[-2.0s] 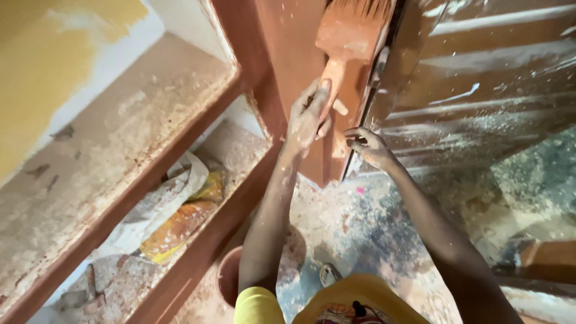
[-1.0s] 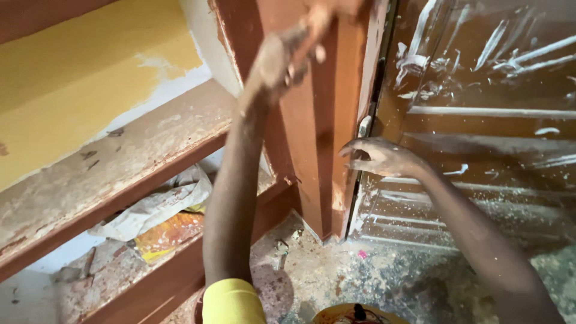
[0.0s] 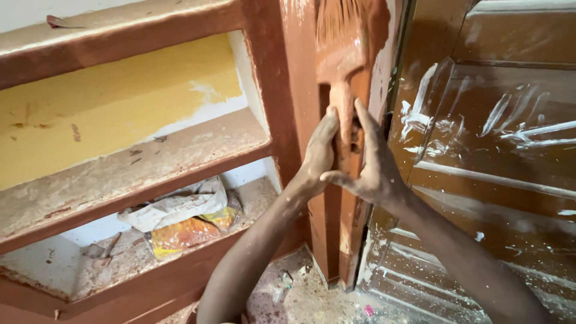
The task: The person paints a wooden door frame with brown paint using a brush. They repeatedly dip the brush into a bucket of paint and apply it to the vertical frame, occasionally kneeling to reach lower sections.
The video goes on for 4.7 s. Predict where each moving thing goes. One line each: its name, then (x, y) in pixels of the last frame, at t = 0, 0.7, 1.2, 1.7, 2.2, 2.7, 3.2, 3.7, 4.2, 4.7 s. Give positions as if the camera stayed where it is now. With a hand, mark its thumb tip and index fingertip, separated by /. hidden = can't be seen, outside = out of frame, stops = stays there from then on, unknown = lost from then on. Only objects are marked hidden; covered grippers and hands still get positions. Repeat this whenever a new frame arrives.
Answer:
wide paintbrush coated in brown paint: (340, 76) outside (376, 36) (376, 44) (376, 52) outside (367, 75) (367, 43) (368, 9) hidden
left hand: (328, 115)/(352, 116) (330, 67)/(318, 69) (305, 19)/(294, 22) (297, 26)/(288, 28) (302, 15)/(292, 16) (301, 18)/(292, 18) (295, 19)/(287, 19) (295, 24)/(287, 24) outside (300, 9)/(291, 6)
right hand: (328, 176)/(361, 105) (410, 57)/(406, 9) (403, 47)/(389, 11) (407, 45)/(397, 17) (398, 61)/(389, 40) (403, 114)/(397, 102) (396, 58)/(392, 50) (408, 32)/(402, 34) (404, 85)/(400, 86) outside

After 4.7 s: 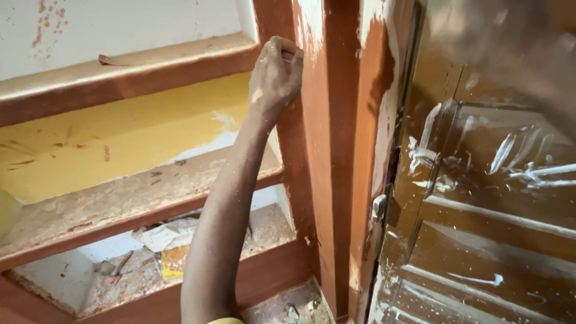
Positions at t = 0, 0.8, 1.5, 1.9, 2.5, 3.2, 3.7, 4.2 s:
wide paintbrush coated in brown paint: hidden hidden (353, 92) (351, 205) (351, 149) (347, 161) (348, 198) (355, 138)
left hand: (300, 53)/(293, 51) (306, 46)/(298, 41) (302, 121)/(298, 115) (315, 193)/(312, 186) (301, 193)/(300, 186) (311, 199)/(311, 190) (362, 200)/(374, 200) (355, 179)/(368, 179)
right hand: (425, 46)/(426, 41) outside (399, 127)/(391, 111) (385, 252)/(380, 227) (370, 201)/(368, 186) (376, 203)/(368, 185) (366, 235)/(374, 220) (383, 179)/(369, 170)

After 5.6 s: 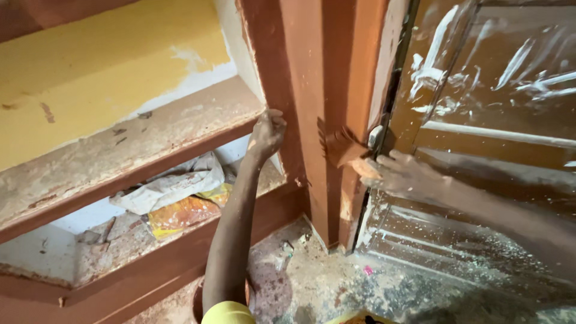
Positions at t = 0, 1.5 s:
wide paintbrush coated in brown paint: (351, 157) (345, 144)
left hand: (278, 120)/(278, 116) (274, 142)/(267, 126)
right hand: (376, 176)/(361, 175) (371, 180)/(373, 176)

